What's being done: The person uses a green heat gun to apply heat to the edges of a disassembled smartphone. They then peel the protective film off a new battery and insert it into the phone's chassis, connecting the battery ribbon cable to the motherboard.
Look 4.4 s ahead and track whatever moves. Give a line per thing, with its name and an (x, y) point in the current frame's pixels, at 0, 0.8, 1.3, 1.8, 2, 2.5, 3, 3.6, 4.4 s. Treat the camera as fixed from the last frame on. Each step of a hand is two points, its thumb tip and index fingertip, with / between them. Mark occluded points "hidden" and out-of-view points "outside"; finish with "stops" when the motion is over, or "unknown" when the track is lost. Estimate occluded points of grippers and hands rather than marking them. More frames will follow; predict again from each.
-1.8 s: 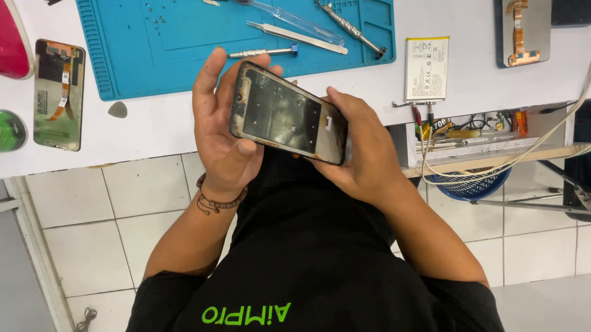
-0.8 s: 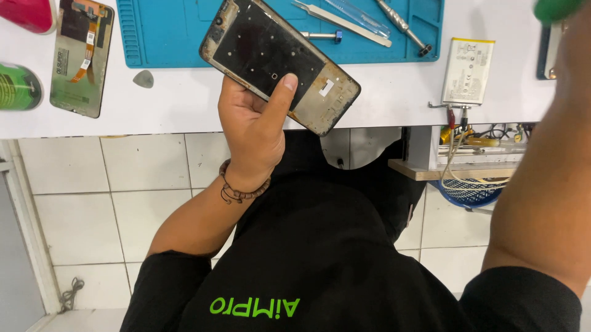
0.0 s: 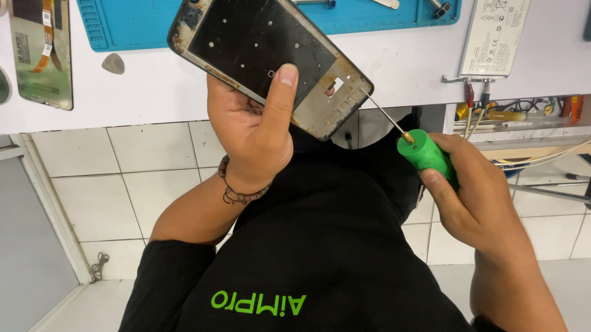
smartphone chassis: (271, 57) (286, 64) (293, 69) (296, 75) (302, 77) (312, 82) (319, 81) (325, 89) (334, 143)
green rotary tool with metal tip: (428, 159) (449, 158) (442, 156) (435, 149) (434, 146) (427, 138) (422, 125) (427, 113) (531, 128)
left hand: (285, 71)/(264, 46) (297, 77)/(278, 55) (301, 78)/(285, 60) (308, 86)/(293, 70) (313, 90)/(299, 72) (324, 97)/(310, 73) (329, 102)/(319, 79) (335, 112)/(329, 79) (327, 160)/(313, 155)
right hand: (430, 171)/(422, 143) (440, 167)/(454, 133) (434, 166)/(448, 132) (426, 160)/(441, 125) (427, 155)/(442, 122) (422, 144)/(432, 113) (414, 133)/(419, 102) (418, 124)/(433, 85) (518, 159)/(538, 90)

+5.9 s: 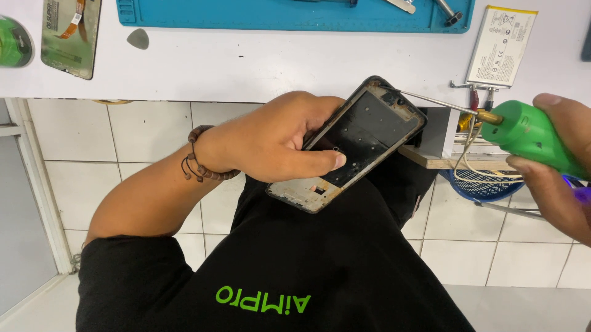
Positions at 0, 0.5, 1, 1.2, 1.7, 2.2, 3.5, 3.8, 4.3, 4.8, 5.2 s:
smartphone chassis: (349, 145) (340, 155) (323, 166) (339, 168) (366, 118) (345, 51) (320, 59) (323, 63) (326, 68) (326, 73) (332, 78)
green rotary tool with metal tip: (530, 135) (517, 120) (501, 103) (494, 95) (535, 70) (509, 97) (489, 139) (485, 137) (480, 130) (469, 118) (458, 108)
left hand: (343, 160)/(345, 153) (333, 168)/(351, 160) (319, 175)/(334, 171) (339, 175)/(352, 172) (243, 30)/outside (372, 92)/(374, 88) (348, 87)/(350, 84) (350, 92)/(353, 84) (352, 99)/(356, 95) (352, 102)/(355, 95) (355, 109)/(338, 137)

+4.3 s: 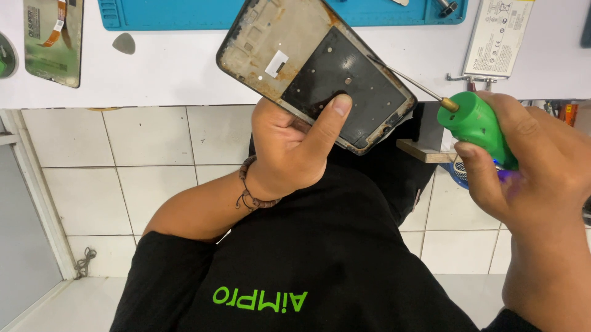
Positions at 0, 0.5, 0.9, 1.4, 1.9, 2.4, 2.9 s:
smartphone chassis: (316, 70) (316, 75) (322, 81) (329, 82) (312, 77) (323, 84) (320, 79)
green rotary tool with metal tip: (477, 126) (465, 114) (454, 105) (446, 95) (455, 122) (465, 112) (462, 124)
left hand: (344, 102)/(348, 96) (344, 105)/(347, 97) (346, 113)/(331, 141) (352, 117)/(355, 119) (338, 109)/(328, 130) (346, 119)/(336, 144) (346, 116)/(345, 126)
right hand: (459, 141)/(480, 97) (452, 128)/(470, 87) (441, 120)/(461, 76) (433, 109)/(452, 65) (446, 132)/(459, 93) (450, 130)/(466, 85) (451, 134)/(469, 93)

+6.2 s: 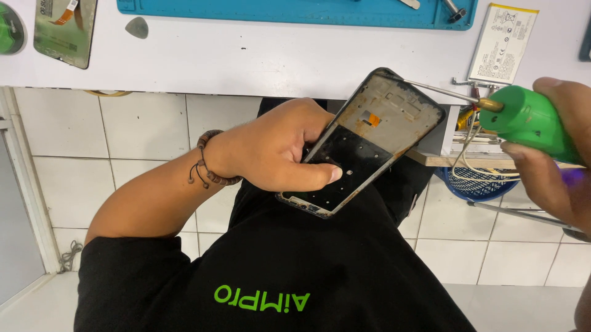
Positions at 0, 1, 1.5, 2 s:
smartphone chassis: (363, 142) (359, 124) (346, 82) (368, 85)
green rotary tool with metal tip: hidden (492, 115) (493, 128) (496, 102)
left hand: (339, 171)/(304, 161) (341, 155)/(308, 151) (339, 114)/(306, 129) (367, 122)/(337, 137)

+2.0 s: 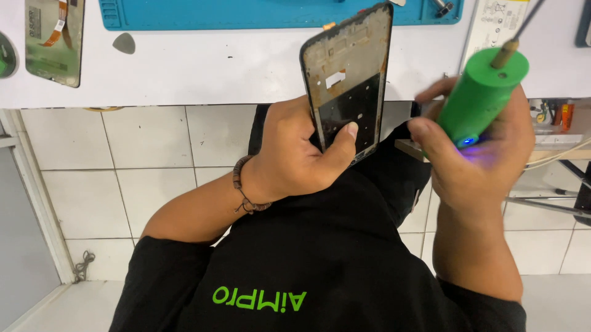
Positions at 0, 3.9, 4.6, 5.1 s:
smartphone chassis: (349, 88) (210, 23) (230, 11) (230, 11)
white phone battery: (497, 26) (497, 26) (497, 26) (488, 68)
left hand: (350, 125)/(322, 141) (204, 34)/outside (283, 45)/(283, 11) (467, 46)/(512, 51)
right hand: (410, 116)/(450, 91) outside (476, 102)/(465, 113) (475, 108)/(464, 115)

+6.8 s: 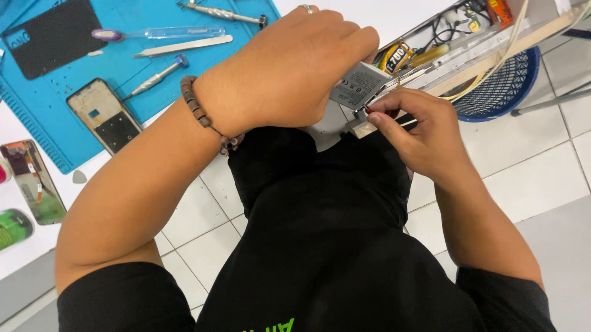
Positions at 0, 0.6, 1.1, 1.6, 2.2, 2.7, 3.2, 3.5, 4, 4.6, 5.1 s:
white phone battery: (358, 86) (296, 74) (305, 128) (295, 150) (273, 105) (241, 94) (238, 100) (236, 103) (233, 108) stops
red alligator clip lead: (369, 112) (408, 115) hidden hidden hidden hidden hidden hidden hidden hidden hidden
pink tape dispenser: (3, 172) hidden hidden hidden hidden hidden hidden hidden (228, 62) (340, 15) (341, 13)
left hand: (316, 76)/(354, 65) (264, 82)/(282, 57) (283, 136)/(277, 125) (269, 142)/(275, 119) (246, 113)/(227, 80) (197, 101)/(208, 102) (107, 241)/(97, 227) (114, 246)/(105, 237) (156, 218)/(158, 210) (355, 63)/(344, 21) (343, 63)/(362, 18)
right hand: (371, 114)/(373, 115) (402, 119)/(405, 115) (378, 112)/(377, 74) (312, 124)/(311, 114) (286, 101)/(286, 84) (245, 43)/(237, 41) unknown

